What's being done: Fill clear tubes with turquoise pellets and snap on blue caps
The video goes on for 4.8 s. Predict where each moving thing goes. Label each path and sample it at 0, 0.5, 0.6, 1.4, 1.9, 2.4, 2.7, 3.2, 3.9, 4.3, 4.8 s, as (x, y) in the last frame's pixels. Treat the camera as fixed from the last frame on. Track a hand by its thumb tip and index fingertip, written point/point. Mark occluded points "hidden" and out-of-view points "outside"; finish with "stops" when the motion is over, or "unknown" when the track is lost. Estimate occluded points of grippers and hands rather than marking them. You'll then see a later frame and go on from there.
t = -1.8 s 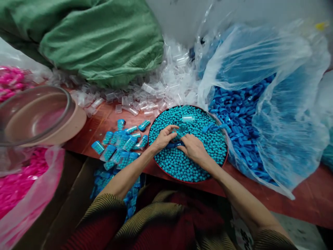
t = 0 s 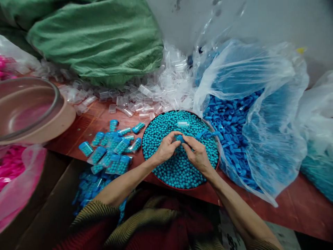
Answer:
clear plastic tube: hidden hidden hidden hidden hidden hidden (176, 130) (181, 133) (178, 137) (178, 138) (182, 139)
blue cap: (201, 135) (201, 135) (201, 135) (201, 135) (201, 135) (200, 133) (189, 127) (191, 133) (184, 134) (185, 137) (187, 137)
left hand: (183, 141)/(183, 135) (183, 146)/(185, 136) (184, 145)/(185, 132) (183, 146)/(185, 135) (178, 146)/(179, 140) (139, 133)/(138, 128) (175, 134)/(173, 129) (179, 136)/(179, 134) (179, 140)/(178, 138) (181, 141)/(182, 133) (183, 143)/(184, 131)
right hand: (183, 143)/(178, 137) (187, 142)/(186, 136) (185, 143)/(183, 136) (186, 143)/(182, 138) (169, 151)/(174, 140) (198, 137)/(196, 133) (188, 131)/(187, 125) (191, 135)/(189, 131) (188, 137)/(183, 134) (186, 138)/(183, 138) (187, 140)/(183, 139)

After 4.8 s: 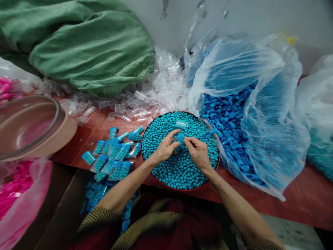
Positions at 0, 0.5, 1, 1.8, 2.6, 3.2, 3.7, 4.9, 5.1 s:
clear plastic tube: (180, 140) (177, 145) (179, 144) (174, 149) (128, 137) hidden hidden hidden hidden
blue cap: (181, 138) (179, 143) (180, 142) (174, 146) (129, 136) hidden hidden hidden hidden
clear plastic tube: hidden (175, 131) (175, 131) (175, 131) (179, 132) (178, 143) (172, 141) (174, 142) (175, 143)
blue cap: (210, 133) (210, 133) (210, 133) (210, 133) (210, 133) (210, 133) (211, 129) (176, 139) (177, 141)
left hand: (181, 143)/(181, 132) (180, 145)/(181, 138) (180, 146)/(181, 137) (181, 149)/(179, 146) (127, 140)/(127, 132) (172, 149)/(177, 140) (175, 143)/(176, 139) (179, 143)/(179, 135) (180, 145)/(180, 139)
right hand: (185, 141)/(181, 140) (183, 146)/(178, 145) (186, 141)/(185, 130) (167, 160)/(174, 138) (179, 129)/(178, 127) (179, 137)/(180, 140) (205, 133)/(200, 129) (182, 142)/(177, 141) (182, 145)/(178, 145)

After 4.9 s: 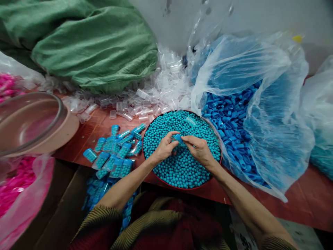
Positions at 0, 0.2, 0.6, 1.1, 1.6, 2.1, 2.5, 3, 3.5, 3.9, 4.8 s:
clear plastic tube: (176, 140) (177, 142) (178, 142) (178, 143) (174, 147) hidden hidden hidden hidden hidden hidden
blue cap: (178, 138) (179, 140) (180, 141) (179, 139) (173, 142) hidden hidden hidden hidden hidden hidden
clear plastic tube: (191, 122) (191, 122) (191, 122) (191, 122) (191, 122) (191, 122) (195, 124) (199, 127) (202, 129) (196, 131) (177, 134)
small bunch of blue caps: hidden hidden hidden hidden hidden hidden hidden hidden (221, 126) (223, 131) (196, 137)
left hand: (180, 142)/(181, 134) (182, 144)/(182, 138) (179, 144)/(180, 138) (180, 145)/(182, 133) (176, 144)/(178, 141) (158, 130)/(162, 124) (189, 128)/(192, 127) (191, 136)/(191, 139) (206, 133)/(204, 134) (198, 132)/(195, 131) (182, 135)/(180, 134)
right hand: (184, 141)/(179, 140) (184, 144)/(179, 143) (185, 140)/(185, 131) (171, 153)/(177, 128) (167, 155)/(169, 134) (197, 136)/(193, 132) (226, 133)/(220, 129) (217, 123)/(220, 120) (219, 127)/(218, 125) (222, 128)/(222, 124) (198, 141)/(198, 140)

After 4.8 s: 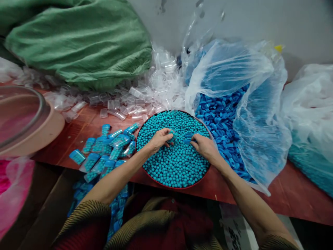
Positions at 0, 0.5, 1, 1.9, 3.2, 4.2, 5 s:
clear plastic tube: (171, 135) (173, 137) (171, 137) (174, 140) (177, 144) hidden hidden
blue cap: (188, 140) (179, 135) (182, 132) (177, 138) (177, 140) hidden hidden
pile of filled capped tubes: (104, 151) (104, 151) (104, 151) (104, 151) (104, 151) (102, 153) (99, 157)
left hand: (175, 135)/(174, 134) (177, 139)/(177, 137) (175, 139)/(176, 134) (178, 144)/(178, 133) (180, 144)/(180, 139) (137, 136)/(137, 133) (110, 136)/(110, 128)
right hand: (191, 141)/(191, 141) (182, 137)/(179, 135) (187, 136)/(182, 135) (182, 142)/(179, 142) (168, 152)/(177, 134) (188, 162)/(187, 152) (121, 170)/(123, 156)

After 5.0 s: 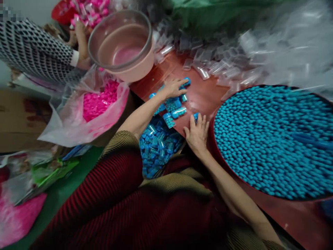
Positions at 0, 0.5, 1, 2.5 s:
pile of filled capped tubes: (172, 106) (148, 130) (156, 138) (146, 143)
left hand: (186, 91)/(187, 81) (144, 119)/(145, 117) (171, 123)/(170, 122) (167, 147)/(168, 140)
right hand: (185, 127)/(191, 115) (158, 141)/(151, 136) (179, 153)/(174, 152) (191, 159)/(190, 157)

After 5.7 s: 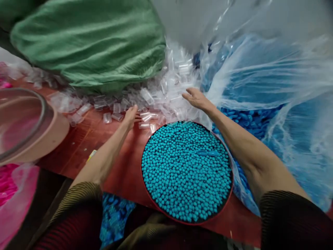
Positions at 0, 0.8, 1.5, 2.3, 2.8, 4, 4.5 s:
handful of empty clear tubes: (174, 104) (181, 119) (184, 129) stops
clear plastic tube: hidden hidden (186, 149) (188, 154) (190, 160) (190, 166) (185, 169)
left hand: (136, 104)/(138, 109) (179, 111)/(174, 102) (185, 153)/(184, 141) (182, 165)/(186, 155) (189, 167)/(188, 161) (193, 164)/(186, 155) (188, 179)/(187, 161)
right hand: (177, 92)/(181, 91) (184, 108)/(182, 104) (193, 151)/(189, 143) (195, 151)/(195, 141) (197, 162)/(194, 150) (194, 173)/(193, 176) (191, 173)/(185, 173)

